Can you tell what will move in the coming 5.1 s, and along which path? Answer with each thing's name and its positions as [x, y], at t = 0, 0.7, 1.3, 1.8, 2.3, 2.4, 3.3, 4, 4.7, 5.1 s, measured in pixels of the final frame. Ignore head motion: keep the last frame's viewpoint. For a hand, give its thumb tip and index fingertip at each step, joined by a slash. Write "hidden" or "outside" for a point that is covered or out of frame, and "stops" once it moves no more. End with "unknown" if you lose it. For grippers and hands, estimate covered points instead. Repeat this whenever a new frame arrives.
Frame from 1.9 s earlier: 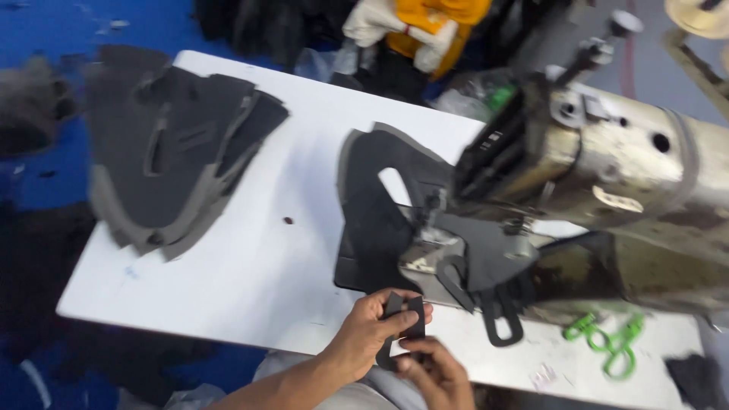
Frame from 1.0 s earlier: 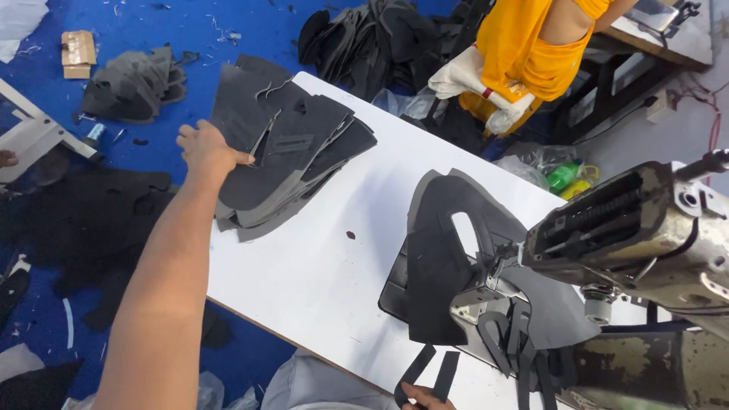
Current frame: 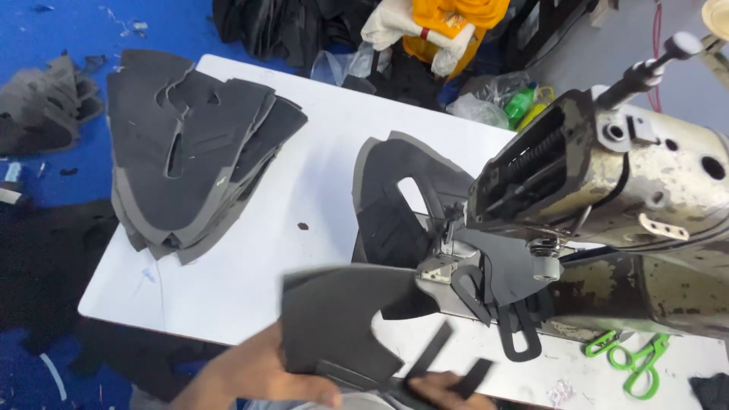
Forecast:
dark grey shoe upper: [353, 342] [424, 258] [425, 258] [418, 265] [419, 257] [419, 256] [424, 258] [423, 255] [409, 243] [414, 237]
black U-shaped strip: [444, 370] [498, 350] [562, 326] [441, 298] [439, 286] [437, 281] [440, 282] [437, 271] [417, 264] [423, 261]
left hand: [335, 392]/[350, 339] [398, 249]/[401, 246] [405, 318]/[426, 297] [398, 301]/[405, 294] [410, 310]/[412, 292] [409, 309]/[411, 294] [413, 307]/[412, 299] [409, 307]/[413, 299] [403, 299]/[410, 292] [418, 281]/[423, 278]
right hand: [453, 396]/[434, 378] [493, 286]/[489, 286] [535, 326]/[547, 307] [431, 332]/[430, 297] [435, 320]/[435, 280] [455, 313]/[465, 282] [448, 324]/[459, 317] [429, 280]/[435, 274] [420, 273]/[419, 254] [432, 248]/[444, 244]

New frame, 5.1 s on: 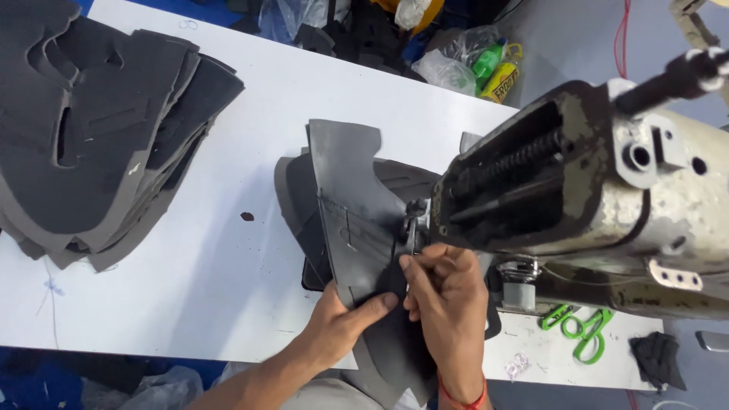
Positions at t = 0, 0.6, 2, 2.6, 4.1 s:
dark grey shoe upper: [387, 260] [399, 262] [385, 260] [393, 238] [398, 243]
black U-shaped strip: [399, 273] [411, 274] [403, 264] [405, 243] [422, 226]
left hand: [392, 298]/[398, 292] [393, 300]/[398, 284] [392, 296]/[395, 280] [404, 264]/[410, 252] [420, 206]/[449, 179]
right hand: [409, 258]/[422, 253] [456, 191]/[455, 182] [435, 281]/[407, 250] [439, 279]/[410, 247] [426, 256]/[448, 245]

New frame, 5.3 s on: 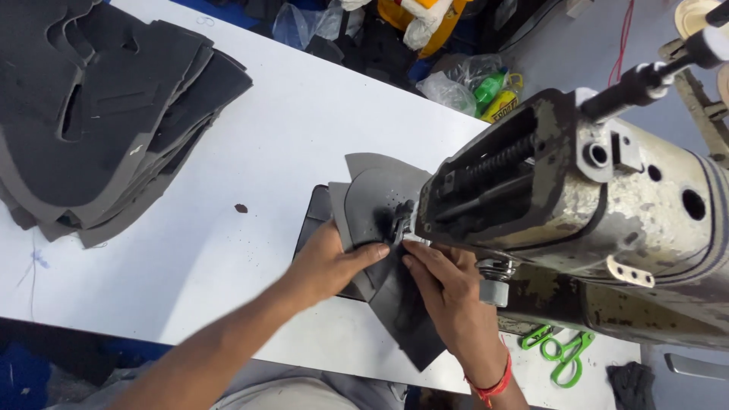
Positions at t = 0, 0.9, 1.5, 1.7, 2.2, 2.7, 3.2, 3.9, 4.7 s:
dark grey shoe upper: [399, 251] [377, 273] [368, 272] [367, 264] [371, 247] [380, 229] [358, 238] [349, 268] [356, 276]
black U-shaped strip: [399, 241] [388, 259] [383, 252] [384, 243] [389, 225] [393, 198] [341, 215] [372, 257] [368, 259]
left hand: [385, 246]/[380, 231] [397, 245]/[394, 160] [386, 248]/[390, 186] [375, 244]/[388, 206] [380, 217]/[394, 193] [373, 198]/[374, 179] [332, 305]/[351, 294] [374, 254]/[371, 226] [379, 248]/[374, 224]
right hand: [407, 265]/[407, 241] [396, 269]/[402, 247] [395, 278]/[400, 255] [388, 282]/[398, 256] [388, 271]/[397, 249] [403, 275]/[409, 252] [428, 299]/[460, 264] [461, 298]/[487, 272] [391, 281]/[433, 246]

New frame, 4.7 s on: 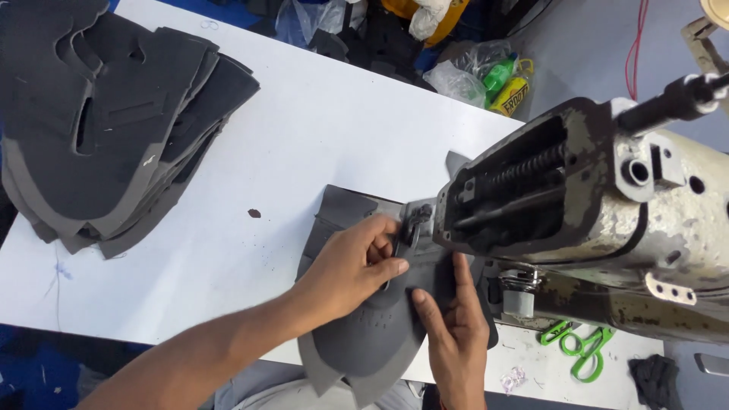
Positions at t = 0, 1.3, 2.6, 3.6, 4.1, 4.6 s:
dark grey shoe upper: [382, 290] [394, 250] [353, 243] [388, 267] [397, 261] [397, 231]
black U-shaped strip: [393, 273] [407, 227] [388, 236] [385, 242] [389, 234] [394, 204]
left hand: [406, 264]/[399, 238] [396, 256]/[393, 257] [396, 274]/[375, 265] [399, 277]/[399, 248] [391, 296]/[399, 246] [399, 259]/[410, 221]
right hand: [417, 295]/[459, 256] [406, 282]/[449, 242] [425, 304]/[456, 264] [408, 346]/[437, 300] [434, 345]/[452, 299] [452, 305]/[465, 269]

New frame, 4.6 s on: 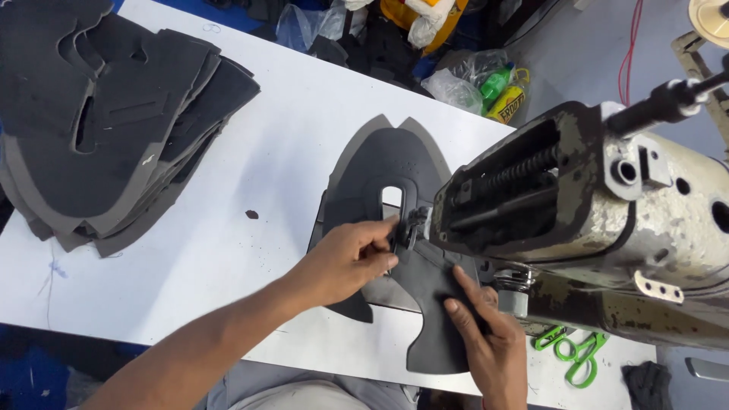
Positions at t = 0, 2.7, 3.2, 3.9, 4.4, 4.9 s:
dark grey shoe upper: [393, 233] [414, 191] stops
dark grey shoe upper: [89, 118] [135, 116] [39, 190] [401, 315] [397, 274] [400, 294]
black U-shaped strip: [390, 207] [402, 195] [402, 195] [402, 195] hidden hidden
left hand: [395, 261]/[406, 224] [122, 138]/[36, 109] [72, 221]/[28, 155] [364, 314]/[374, 293] [364, 249]/[373, 242] [369, 249]/[378, 240]

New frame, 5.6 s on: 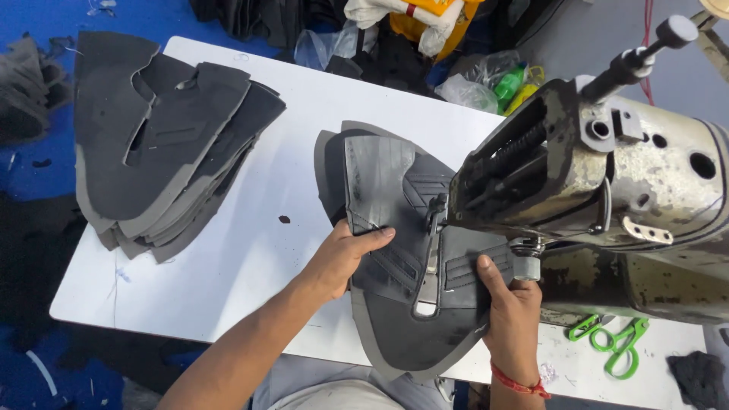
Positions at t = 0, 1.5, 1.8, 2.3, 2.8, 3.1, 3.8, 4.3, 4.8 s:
dark grey shoe upper: [419, 262] [415, 265] [416, 261] [418, 263] [417, 261] [411, 262] [403, 258] [408, 259] [413, 256]
black U-shaped strip: hidden [429, 286] [432, 286] [433, 286] [432, 281] [424, 273] [415, 268] [429, 271] [436, 274]
left hand: [389, 233]/[397, 229] [408, 315]/[409, 293] [407, 313]/[406, 291] [409, 310]/[407, 292] [410, 306]/[408, 288] [406, 307]/[407, 293] [405, 294]/[408, 275] [414, 296]/[418, 275] [419, 303]/[426, 269]
right hand: [485, 259]/[479, 263] [437, 323]/[439, 281] [474, 323]/[482, 312] [449, 322]/[460, 312] [485, 311]/[499, 304] [424, 280]/[428, 266] [420, 267]/[419, 248] [436, 267]/[453, 261] [433, 156]/[437, 146]

